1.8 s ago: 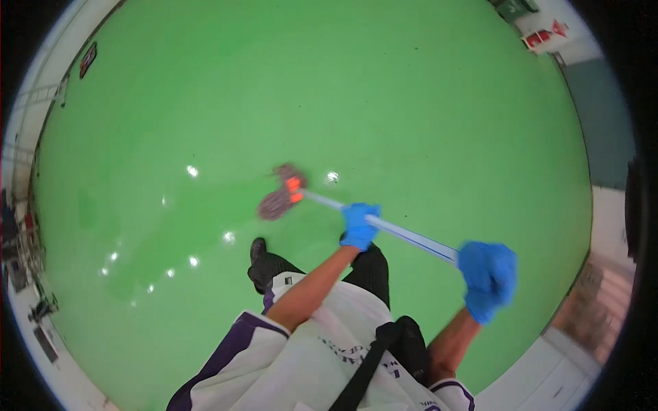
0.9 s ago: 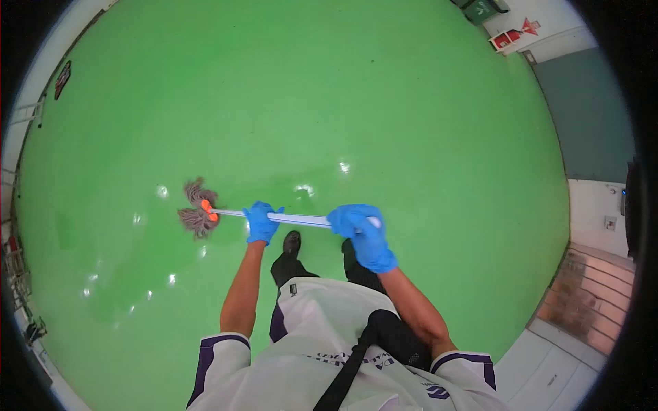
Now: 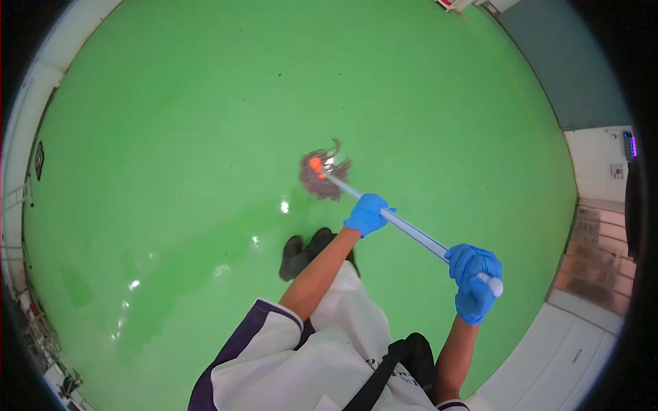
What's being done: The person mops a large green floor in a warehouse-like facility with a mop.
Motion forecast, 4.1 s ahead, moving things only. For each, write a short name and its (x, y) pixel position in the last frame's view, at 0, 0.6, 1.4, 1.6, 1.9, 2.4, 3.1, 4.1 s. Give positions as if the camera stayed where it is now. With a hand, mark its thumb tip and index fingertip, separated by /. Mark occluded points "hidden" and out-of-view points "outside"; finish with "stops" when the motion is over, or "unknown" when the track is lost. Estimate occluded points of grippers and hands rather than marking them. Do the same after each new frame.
string mop with pale blue handle: (354, 193) (401, 140) (483, 78) (472, 84) (510, 72) (522, 65) (508, 56) (447, 1)
left hand: (394, 211)/(379, 213) (404, 158)/(401, 161) (482, 99)/(478, 101) (468, 106)/(464, 107) (507, 89)/(507, 90) (527, 84)/(523, 84) (497, 62)/(494, 65) (448, 4)/(445, 5)
right hand: (467, 278)/(468, 279) (497, 127)/(493, 131) (542, 84)/(541, 86) (524, 92)/(523, 94) (551, 71)/(551, 74) (560, 76)/(560, 80) (532, 42)/(532, 44) outside

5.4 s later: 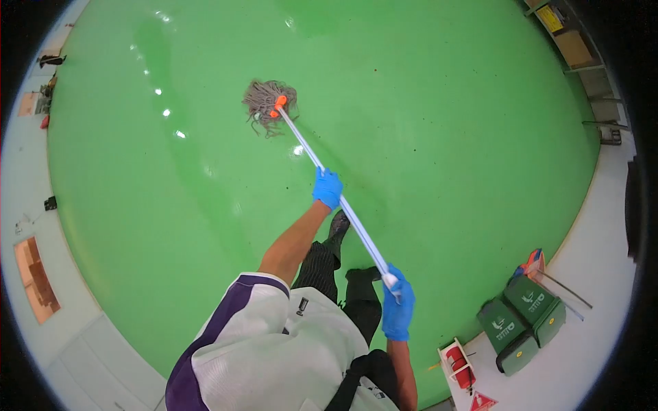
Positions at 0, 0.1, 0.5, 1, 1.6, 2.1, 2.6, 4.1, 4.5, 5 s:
string mop with pale blue handle: (318, 163) (339, 173) (398, 221) (226, 176) (323, 191) (308, 223) (566, 220) (556, 309) (555, 285) (580, 261)
left hand: (339, 188)/(336, 187) (369, 206)/(364, 204) (432, 257)/(420, 253) (275, 189)/(267, 191) (390, 203)/(381, 208) (341, 219)/(332, 223) (552, 237)/(546, 234) (541, 322)/(536, 320) (537, 295)/(534, 293) (563, 269)/(560, 270)
right hand: (396, 285)/(395, 277) (427, 303)/(423, 294) (506, 348)/(493, 355) (320, 225)/(313, 232) (504, 281)/(496, 305) (436, 247)/(430, 256) (589, 284)/(588, 288) (573, 357)/(569, 360) (571, 343)/(567, 346) (599, 312)/(598, 314)

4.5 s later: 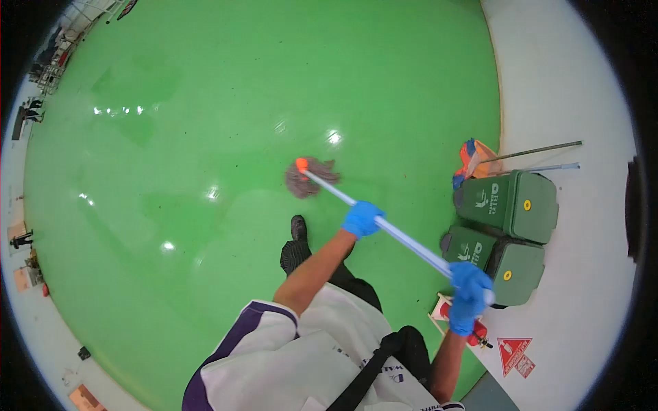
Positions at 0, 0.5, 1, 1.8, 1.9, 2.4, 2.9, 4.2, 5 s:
string mop with pale blue handle: (347, 199) (361, 125) (416, 99) (476, 36) (476, 25) (433, 38) outside outside outside
left hand: (382, 220)/(377, 220) (397, 155)/(391, 160) (439, 136)/(430, 139) (477, 57)/(474, 63) (481, 47)/(478, 52) (430, 60)/(427, 62) outside outside (230, 0)/(228, 3)
right hand: (470, 283)/(464, 293) (450, 173)/(455, 181) (542, 128)/(542, 139) (536, 18)/(535, 21) (536, 7)/(539, 13) (482, 0)/(481, 2) outside outside outside

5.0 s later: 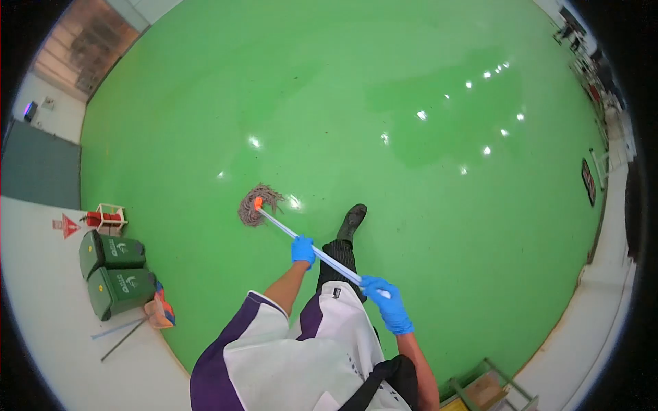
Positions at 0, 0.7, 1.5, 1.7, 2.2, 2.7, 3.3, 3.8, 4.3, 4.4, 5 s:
string mop with pale blue handle: (291, 234) (347, 109) (419, 113) (371, 79) (408, 104) (364, 55) (391, 62) (459, 90) (506, 132) (508, 134) (565, 159)
left hand: (313, 247)/(313, 244) (380, 136)/(377, 137) (438, 146)/(435, 147) (383, 111)/(380, 113) (426, 126)/(422, 126) (375, 88)/(371, 85) (401, 93)/(399, 94) (466, 132)/(461, 131) (495, 171)/(488, 168) (492, 171)/(486, 168) (553, 188)/(548, 186)
right hand: (377, 287)/(374, 292) (447, 101)/(447, 114) (522, 123)/(522, 131) (453, 89)/(449, 91) (505, 115)/(502, 115) (433, 73)/(431, 73) (463, 83)/(459, 82) (541, 101)/(539, 102) (572, 168)/(569, 171) (568, 173)/(564, 175) (605, 193)/(603, 194)

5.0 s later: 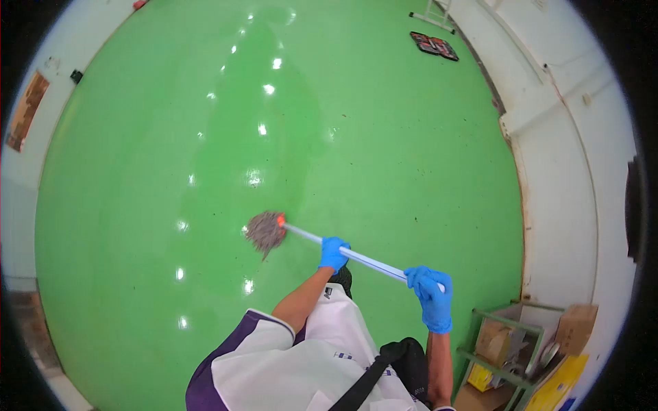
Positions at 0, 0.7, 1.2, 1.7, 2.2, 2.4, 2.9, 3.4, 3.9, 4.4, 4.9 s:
string mop with pale blue handle: (317, 239) (355, 140) (346, 75) (374, 31) (408, 56) (402, 81) (397, 54) (384, 77) (400, 62) (413, 40) (403, 63)
left hand: (350, 247)/(342, 251) (374, 156)/(367, 162) (359, 98)/(356, 101) (397, 50)/(392, 55) (420, 66)/(419, 69) (407, 96)/(406, 99) (404, 64)/(405, 70) (385, 82)/(388, 91) (396, 77)/(399, 83) (421, 47)/(420, 50) (402, 65)/(401, 69)
right hand: (422, 284)/(416, 291) (441, 103)/(438, 108) (412, 42)/(415, 46) (421, 6)/(425, 10) (449, 12)/(453, 17) (438, 37)/(441, 41) (441, 9)/(449, 15) (421, 13)/(427, 20) (435, 12)/(442, 17) (453, 7)/(457, 10) (449, 16)/(452, 19)

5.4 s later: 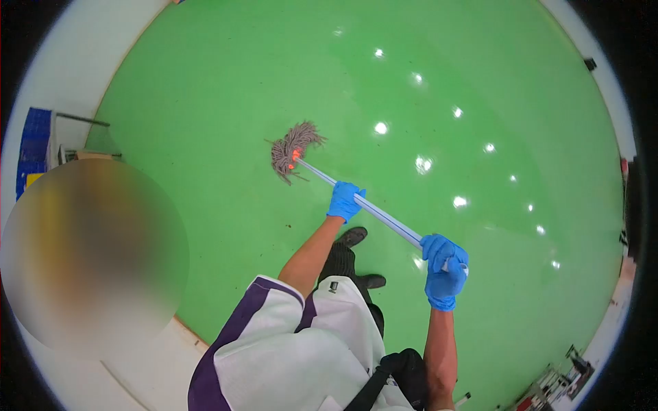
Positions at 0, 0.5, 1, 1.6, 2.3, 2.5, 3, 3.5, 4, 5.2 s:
string mop with pale blue handle: (332, 182) (386, 208) (267, 222) (249, 163) (294, 161) (277, 130) (310, 140) (309, 154) (200, 196) (237, 296)
left hand: (364, 195)/(357, 199) (427, 225)/(421, 228) (307, 223)/(303, 224) (303, 171)/(299, 176) (329, 194)/(328, 194) (309, 163)/(307, 164) (334, 176)/(332, 176) (352, 181)/(345, 183) (242, 209)/(235, 211) (276, 290)/(272, 290)
right hand: (454, 263)/(444, 270) (494, 303)/(491, 309) (365, 273)/(363, 275) (320, 158)/(330, 173) (394, 232)/(387, 242) (368, 192)/(360, 202) (394, 234)/(386, 241) (435, 180)/(429, 193) (251, 222)/(250, 227) (285, 392)/(285, 393)

